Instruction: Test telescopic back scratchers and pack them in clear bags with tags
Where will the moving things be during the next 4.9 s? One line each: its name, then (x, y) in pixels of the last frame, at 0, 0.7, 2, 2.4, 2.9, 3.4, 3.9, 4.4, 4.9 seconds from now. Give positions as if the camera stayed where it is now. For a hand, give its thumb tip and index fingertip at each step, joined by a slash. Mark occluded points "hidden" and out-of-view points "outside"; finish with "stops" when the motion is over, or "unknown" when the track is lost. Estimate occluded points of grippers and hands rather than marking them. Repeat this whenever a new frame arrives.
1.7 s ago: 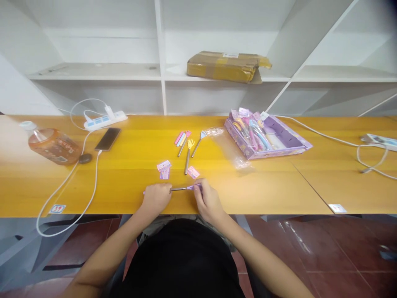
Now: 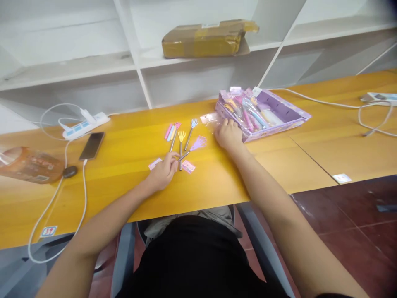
purple back scratcher: (184, 156) (179, 157) (179, 154) (205, 153) (193, 173) (195, 168) (196, 165) (180, 153) (184, 157)
clear plastic bag: (217, 132) (219, 141) (171, 172) (165, 181) (138, 155) (144, 156) (134, 156) (135, 156) (142, 155)
left hand: (174, 163)/(177, 159) (172, 163)/(174, 161) (181, 166)/(177, 168) (176, 162)/(176, 166) (146, 142)/(148, 152) (170, 155)/(166, 159) (162, 150)/(158, 157) (162, 151)/(162, 155) (165, 153)/(166, 157)
right hand: (215, 129)/(221, 124) (225, 127)/(226, 126) (180, 149)/(178, 149) (198, 127)/(195, 137) (175, 170)/(177, 166) (180, 147)/(180, 155) (182, 147)/(180, 151) (179, 155)/(175, 156) (179, 160)/(172, 153)

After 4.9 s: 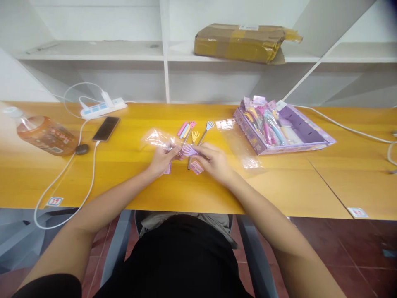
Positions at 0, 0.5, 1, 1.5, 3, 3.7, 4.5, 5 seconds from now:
purple back scratcher: (198, 155) (195, 157) (189, 149) (185, 153) (167, 144) (170, 140) stops
clear plastic bag: (166, 143) (171, 142) (165, 136) (166, 142) (160, 139) (167, 135) stops
left hand: (181, 147)/(179, 151) (186, 152)/(184, 151) (174, 141)/(173, 142) (181, 147)/(180, 149) (182, 149)/(187, 158) (187, 156)/(188, 165) (187, 155)/(189, 159) (190, 158)/(191, 163)
right hand: (193, 156)/(186, 148) (191, 159)/(192, 135) (193, 153)/(191, 141) (190, 159)/(186, 145) (188, 166)/(193, 163) (187, 167)/(193, 154) (190, 168)/(188, 167) (191, 175)/(190, 162)

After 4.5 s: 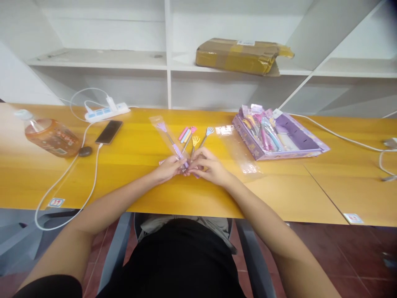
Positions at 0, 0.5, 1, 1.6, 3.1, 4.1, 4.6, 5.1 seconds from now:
purple back scratcher: (173, 145) (173, 145) (173, 145) (177, 142) (198, 174) (185, 196) stops
clear plastic bag: (170, 141) (168, 139) (170, 142) (173, 137) (199, 169) (185, 192) stops
left hand: (189, 158)/(190, 163) (191, 162)/(192, 166) (189, 160)/(190, 164) (196, 173)/(194, 170) (195, 175)/(192, 178) (189, 171)/(192, 154) (188, 170)/(192, 159) (183, 168)/(191, 160)
right hand: (191, 172)/(189, 170) (193, 178)/(191, 166) (190, 175)/(190, 171) (189, 171)/(191, 171) (196, 169)/(197, 174) (197, 157)/(201, 161) (197, 175)/(199, 168) (196, 166)/(204, 164)

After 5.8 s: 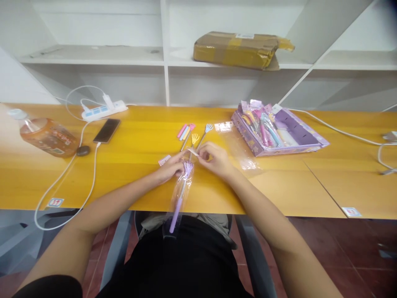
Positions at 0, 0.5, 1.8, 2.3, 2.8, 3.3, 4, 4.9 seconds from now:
purple back scratcher: (181, 197) (179, 198) (184, 213) stops
clear plastic bag: (181, 194) (180, 195) (183, 206) stops
pink paper tag: (193, 152) (198, 145) (188, 156) (188, 156) (189, 152) (188, 157) (188, 161) (192, 165)
left hand: (183, 171)/(193, 150) (183, 172)/(194, 151) (191, 162)/(190, 159) (189, 161)/(188, 158) (189, 161)/(186, 156) (191, 164)/(187, 157) (190, 162)/(186, 154) (190, 166)/(196, 160)
right hand: (197, 156)/(202, 159) (201, 149)/(205, 150) (192, 159)/(196, 159) (193, 157)/(196, 158) (195, 155)/(192, 150) (194, 160)/(188, 157) (194, 157)/(189, 148) (194, 153)/(197, 157)

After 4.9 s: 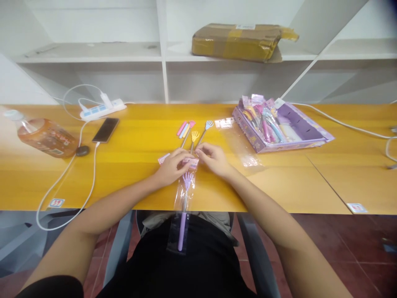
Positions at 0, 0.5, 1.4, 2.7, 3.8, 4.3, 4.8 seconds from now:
purple back scratcher: (184, 211) (183, 212) (186, 210) (186, 211) (186, 212) (194, 186) (204, 138)
clear plastic bag: (184, 204) (183, 206) (185, 205) (184, 205) (185, 206) (190, 181) (198, 130)
pink paper tag: (192, 163) (190, 164) (190, 162) (189, 163) (189, 164) (175, 145) (181, 105)
left hand: (190, 164)/(195, 157) (189, 164)/(191, 160) (192, 165)/(191, 150) (190, 167)/(189, 159) (189, 167)/(185, 159) (187, 157)/(182, 153) (174, 142)/(167, 140)
right hand: (194, 150)/(196, 155) (193, 152)/(195, 156) (194, 155)/(197, 159) (190, 166)/(183, 155) (195, 168)/(184, 157) (199, 153)/(193, 158) (203, 139)/(203, 139)

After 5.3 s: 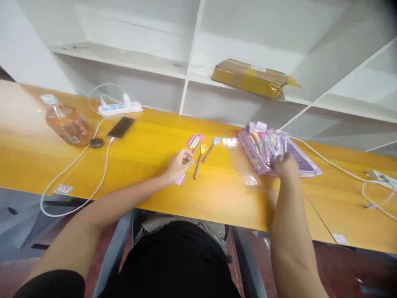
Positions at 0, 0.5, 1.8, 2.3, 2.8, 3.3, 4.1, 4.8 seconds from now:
yellow back scratcher with metal shaft: (200, 161) (200, 161) (211, 164) (212, 164) (211, 164) (212, 164) (214, 165) (241, 157)
yellow handle grip: (195, 143) (195, 143) (195, 143) (195, 143) (201, 141) (199, 143) (199, 143) (206, 159)
left hand: (193, 159)/(191, 157) (183, 155)/(185, 151) (193, 146)/(195, 146) (189, 146)/(192, 142) (197, 149)/(200, 149) (194, 148)/(196, 148) (193, 148)/(195, 148) (195, 160)/(191, 159)
right hand: (278, 154)/(275, 154) (278, 152)/(277, 150) (205, 167)/(207, 166) (208, 166)/(214, 172) (209, 167)/(213, 172) (210, 166)/(214, 171) (211, 167)/(216, 172) (230, 147)/(229, 159)

